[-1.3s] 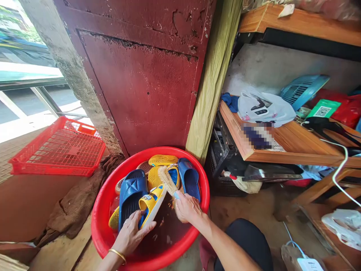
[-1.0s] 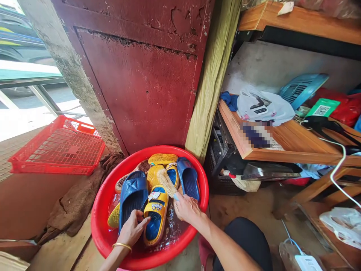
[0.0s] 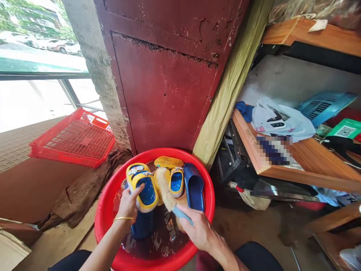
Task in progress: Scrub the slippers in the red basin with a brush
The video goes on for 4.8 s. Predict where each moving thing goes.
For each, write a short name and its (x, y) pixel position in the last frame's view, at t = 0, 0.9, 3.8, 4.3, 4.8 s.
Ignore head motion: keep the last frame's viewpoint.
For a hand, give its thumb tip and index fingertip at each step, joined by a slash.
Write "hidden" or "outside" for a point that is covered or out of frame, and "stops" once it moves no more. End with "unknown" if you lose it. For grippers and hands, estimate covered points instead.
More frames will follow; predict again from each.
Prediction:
scrub brush with blue handle: (169, 196) (167, 205) (185, 182) (190, 175) (190, 182)
yellow slipper with blue insole: (142, 186) (153, 190) (175, 188) stops
yellow slipper with teal insole: (159, 184) (159, 184) (163, 181) (162, 183) (165, 203)
left hand: (145, 185)/(143, 184) (156, 189)/(146, 187) (171, 192)/(162, 180) (170, 191)/(154, 182) (163, 195)/(159, 192)
right hand: (183, 221)/(175, 207) (179, 228)/(173, 219) (194, 200)/(189, 190) (199, 197)/(193, 187) (198, 201)/(193, 193)

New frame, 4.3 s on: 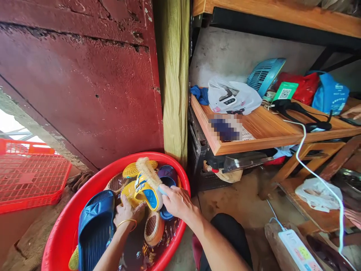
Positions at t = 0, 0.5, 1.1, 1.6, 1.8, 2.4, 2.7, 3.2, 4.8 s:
scrub brush with blue handle: (152, 178) (156, 184) (154, 184) (134, 191) (134, 189) (116, 211) (128, 196) (136, 187) (128, 227)
yellow slipper with teal insole: (131, 195) (138, 214) (117, 221) (128, 213) (108, 217) (98, 233) (107, 232) (116, 219) (109, 217)
left hand: (143, 199)/(123, 196) (133, 208)/(130, 205) (111, 212)/(106, 210) (123, 203)/(120, 202) (102, 211)/(98, 208) (90, 225)/(91, 216) (103, 223)/(105, 212) (113, 218)/(115, 205) (107, 211)/(122, 205)
right hand: (166, 197)/(160, 189) (168, 201)/(163, 193) (163, 201)/(159, 193) (150, 210)/(145, 199) (149, 208)/(144, 197) (140, 233)/(131, 220) (145, 221)/(138, 207) (147, 217)/(143, 199) (138, 239)/(129, 229)

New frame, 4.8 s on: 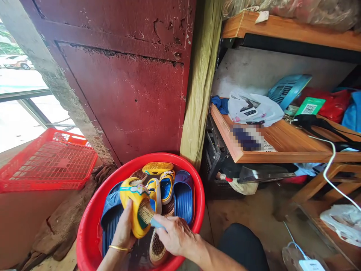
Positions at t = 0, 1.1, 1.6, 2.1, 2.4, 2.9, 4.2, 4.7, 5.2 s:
scrub brush with blue handle: (151, 218) (170, 193) (179, 170) (146, 222) (148, 224) (150, 225) stops
yellow slipper with teal insole: (136, 205) (133, 204) (160, 192) stops
dark blue slide slipper: (113, 215) (113, 215) (113, 215) (120, 218) (123, 215) (126, 208) (127, 206) (127, 205) (123, 207)
left hand: (136, 200)/(145, 197) (124, 195)/(132, 193) (147, 186)/(141, 179) (119, 215)/(116, 212) (118, 213)/(114, 209) (125, 213)/(121, 216) stops
right hand: (160, 230)/(152, 219) (188, 215)/(178, 203) (188, 196)/(183, 184) (163, 237)/(158, 241) (164, 239)/(159, 241) (164, 240)/(160, 243) (163, 243)/(160, 241) (164, 244)/(160, 241) (165, 247)/(161, 242)

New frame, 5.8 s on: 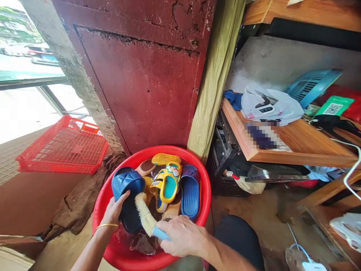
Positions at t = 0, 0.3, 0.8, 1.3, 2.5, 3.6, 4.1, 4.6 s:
scrub brush with blue handle: (148, 218) (139, 218) (146, 207) (149, 207) (150, 197) (156, 203) (158, 187) (152, 218)
dark blue slide slipper: (129, 196) (132, 199) (138, 206) hidden (141, 208) (131, 199) (138, 201) (131, 191)
right hand: (165, 246)/(160, 235) (160, 244)/(151, 230) (155, 221)/(150, 215) (159, 226)/(154, 217) (164, 215)/(158, 206) (175, 222)/(164, 216) (166, 211)/(158, 200) (178, 237)/(165, 232)

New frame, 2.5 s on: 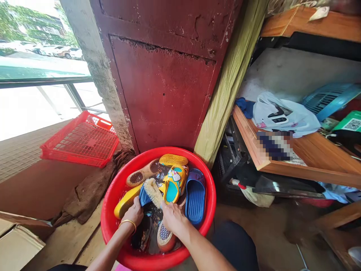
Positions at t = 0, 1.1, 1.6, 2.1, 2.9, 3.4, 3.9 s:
scrub brush with blue handle: (156, 195) (162, 202) (165, 186) (158, 216) (170, 219) (206, 168) (170, 184)
dark blue slide slipper: (146, 205) (138, 195) (144, 197) (138, 187) (130, 173) (189, 182) (189, 182)
yellow slipper with green cartoon: (127, 202) (127, 202) (127, 202) (127, 202) (127, 202) (127, 202) (141, 191)
left hand: (140, 207)/(141, 200) (132, 200)/(132, 190) (141, 189)/(140, 188) (135, 188)/(133, 187) (131, 177)/(122, 173) (184, 176)/(175, 164) (141, 206)/(135, 188)
right hand: (168, 215)/(162, 205) (180, 223)/(168, 215) (171, 211)/(164, 199) (181, 239)/(169, 232) (194, 235)/(181, 229) (211, 191)/(208, 178) (184, 207)/(179, 195)

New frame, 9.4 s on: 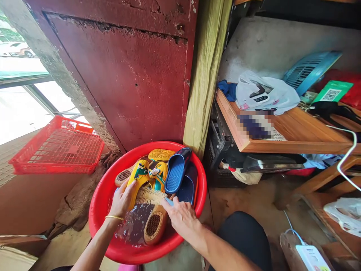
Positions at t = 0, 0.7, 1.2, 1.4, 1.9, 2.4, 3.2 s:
scrub brush with blue handle: (153, 198) (157, 192) (188, 160) (183, 163) (167, 160) (173, 184) (181, 181)
yellow slipper with green cartoon: (137, 181) (155, 176) (167, 172) (171, 171) (154, 171) stops
tan flip-flop: (156, 223) (156, 223) (156, 223) (156, 223) (163, 211) (151, 207) (138, 187)
right hand: (175, 208)/(163, 200) (184, 205)/(175, 194) (197, 181)/(192, 168) (194, 183)/(190, 171) (177, 177)/(174, 165) (183, 206)/(180, 192) (185, 201)/(185, 193)

